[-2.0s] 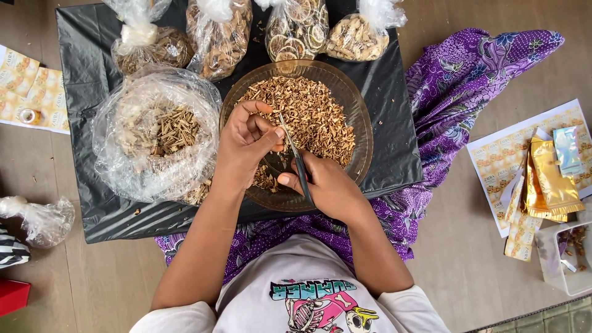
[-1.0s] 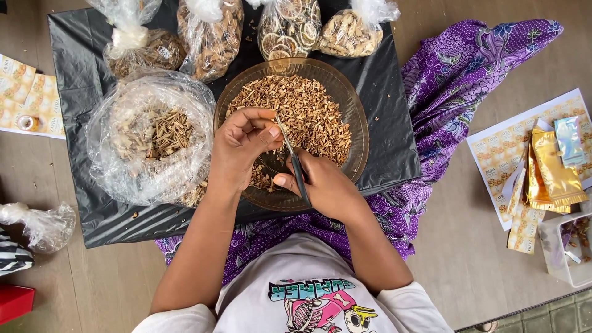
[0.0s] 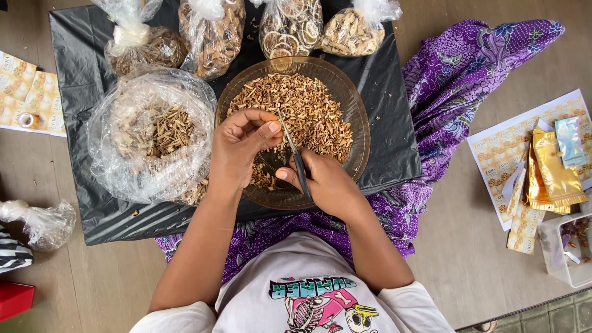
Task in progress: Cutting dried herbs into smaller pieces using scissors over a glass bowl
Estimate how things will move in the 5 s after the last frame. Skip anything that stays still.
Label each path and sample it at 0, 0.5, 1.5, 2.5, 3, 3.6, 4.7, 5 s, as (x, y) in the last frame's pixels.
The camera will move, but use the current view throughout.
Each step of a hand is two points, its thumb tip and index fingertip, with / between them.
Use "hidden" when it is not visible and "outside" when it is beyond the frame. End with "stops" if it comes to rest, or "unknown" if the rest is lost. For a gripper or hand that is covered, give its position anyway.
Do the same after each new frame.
open clear plastic bag of dried stalks: (153, 135) (153, 135) (153, 135) (153, 135) (153, 135) (153, 135) (143, 127) (149, 138)
left hand: (275, 125)/(272, 120) (278, 129)/(274, 124) (276, 128)/(265, 121) (278, 128)/(268, 121) (274, 126)/(277, 106) (169, 139)/(173, 123) (173, 157)/(180, 138) (188, 168)/(196, 134)
right hand: (281, 170)/(297, 177) (281, 174)/(294, 171) (281, 176)/(293, 175) (282, 172)/(295, 179) (282, 173)/(294, 173) (287, 163)/(291, 167) stops

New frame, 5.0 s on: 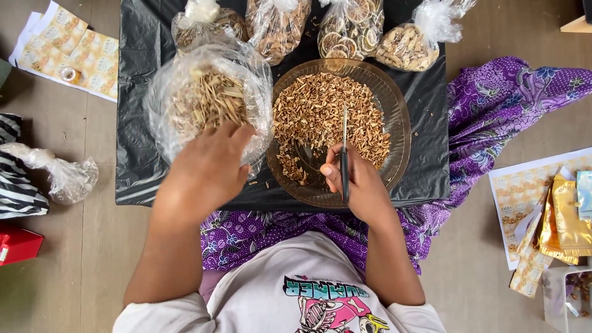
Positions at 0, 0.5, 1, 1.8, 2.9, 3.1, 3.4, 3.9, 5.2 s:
black-handled scissors: (344, 152) (346, 152) (344, 152) (343, 152) (342, 153) (364, 147) (368, 144) (378, 145) (414, 140)
small bunch of dried herb stalks: hidden hidden hidden hidden (246, 103) (310, 134) (337, 149) (230, 102) (337, 167)
left hand: (231, 146)/(247, 114) (233, 141)/(242, 112) (232, 133)/(238, 104) (224, 108)/(220, 100) (239, 106)/(245, 100) (303, 133)/(309, 128) (329, 147)/(333, 142) (228, 110)/(234, 96) (333, 171)/(344, 159)
right hand: (322, 165)/(327, 163) (322, 163)/(326, 162) (323, 163)/(328, 164) (323, 165)/(327, 166) (321, 167)/(327, 165) (339, 154)/(340, 149) (343, 149)/(346, 143) (348, 151)/(352, 140) (378, 146)/(375, 137)

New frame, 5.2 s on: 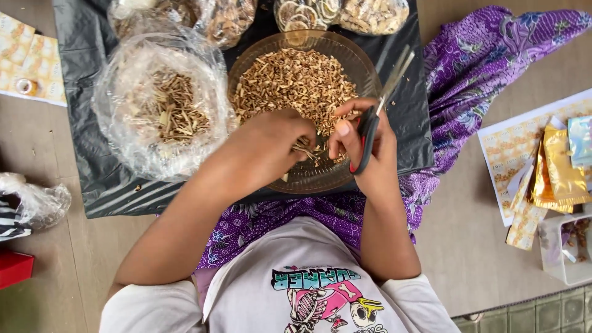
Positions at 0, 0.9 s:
left hand: (300, 154)/(311, 140) (322, 144)/(318, 139)
right hand: (340, 122)/(338, 113) (343, 109)/(343, 102)

